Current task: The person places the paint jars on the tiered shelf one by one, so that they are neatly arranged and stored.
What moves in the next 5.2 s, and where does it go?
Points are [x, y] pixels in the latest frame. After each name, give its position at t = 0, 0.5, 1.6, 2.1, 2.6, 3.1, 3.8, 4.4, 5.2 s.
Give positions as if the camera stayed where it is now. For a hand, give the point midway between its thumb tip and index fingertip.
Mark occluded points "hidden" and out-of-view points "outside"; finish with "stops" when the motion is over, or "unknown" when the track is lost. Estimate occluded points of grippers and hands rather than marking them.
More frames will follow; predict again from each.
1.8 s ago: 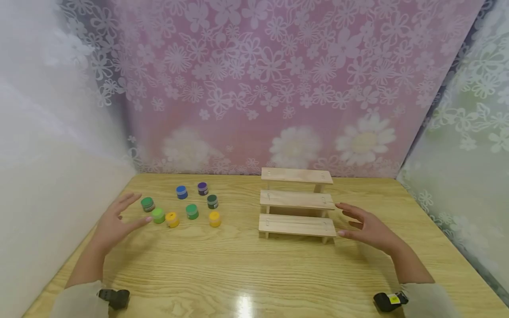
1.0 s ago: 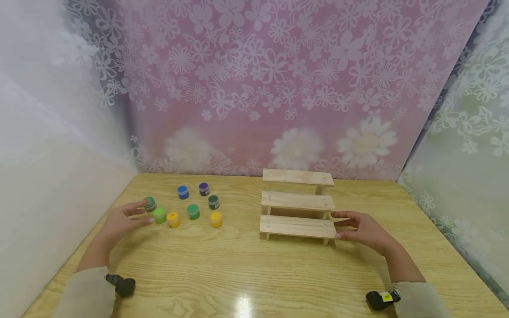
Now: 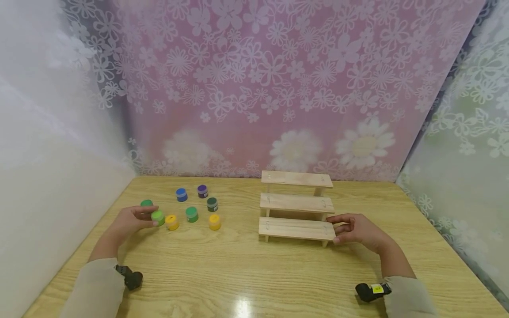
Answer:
lime green paint jar: [158, 218] [158, 218] [165, 207] [178, 204] [195, 204] [215, 203] [240, 203] [263, 200] [288, 194]
left hand: [166, 214] [167, 215] [173, 204] [186, 201] [203, 201] [222, 202] [247, 201] [268, 198] [295, 194]

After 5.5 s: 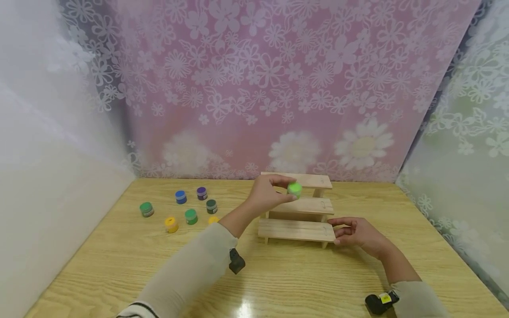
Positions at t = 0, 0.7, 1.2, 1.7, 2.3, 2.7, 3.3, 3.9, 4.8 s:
lime green paint jar: [294, 191] [311, 177] [315, 175] stops
left hand: [302, 189] [319, 176] [322, 174] [326, 175] [321, 175] [311, 178] [293, 181] [280, 190] [251, 199]

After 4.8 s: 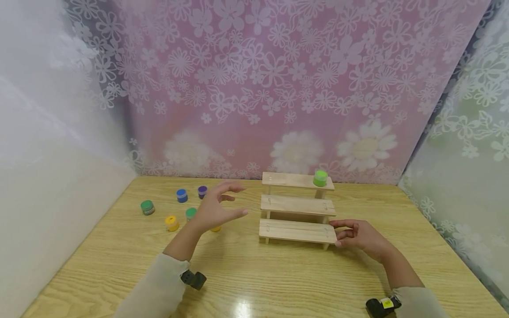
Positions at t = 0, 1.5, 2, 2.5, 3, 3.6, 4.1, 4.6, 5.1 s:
yellow paint jar: [216, 227] [216, 227] [216, 227] [219, 228] [222, 228] [226, 222] [232, 214] [241, 208] [251, 199]
left hand: [253, 199] [221, 216] [223, 220] [226, 226] [230, 226] [234, 219] [241, 212] [249, 206] [258, 196]

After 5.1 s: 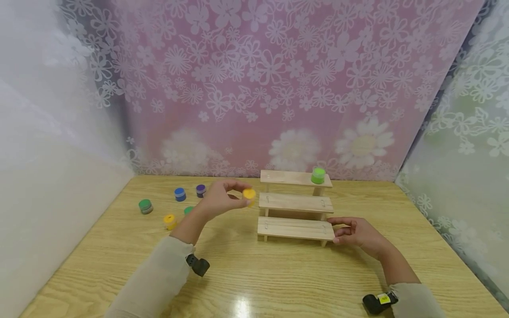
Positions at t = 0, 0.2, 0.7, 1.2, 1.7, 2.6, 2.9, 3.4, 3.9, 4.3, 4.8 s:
yellow paint jar: [249, 197] [254, 194] [266, 187] [281, 182] [290, 178] [293, 173] stops
left hand: [256, 195] [261, 192] [274, 186] [289, 181] [299, 176] [301, 172] [300, 171] [293, 171] [284, 178] [277, 186] [265, 188]

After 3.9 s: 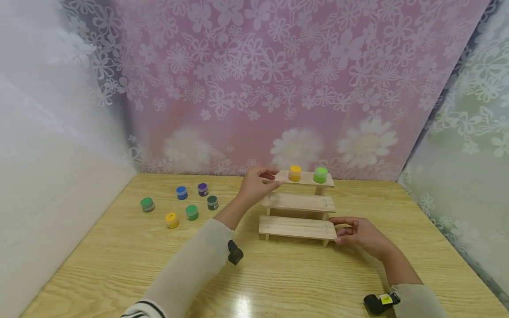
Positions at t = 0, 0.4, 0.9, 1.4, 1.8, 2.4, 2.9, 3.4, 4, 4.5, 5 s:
left hand: [286, 177] [279, 185] [267, 187] [250, 190] [233, 193] [211, 197] [197, 203] [187, 209] [182, 213] stops

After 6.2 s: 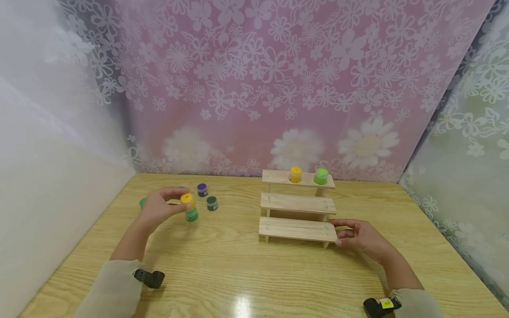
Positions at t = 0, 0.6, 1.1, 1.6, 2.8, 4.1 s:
yellow paint jar: [188, 201] [202, 196] [217, 192] [233, 186] [259, 178] [273, 172]
left hand: [197, 198] [212, 193] [226, 189] [243, 184] [268, 176] [281, 170]

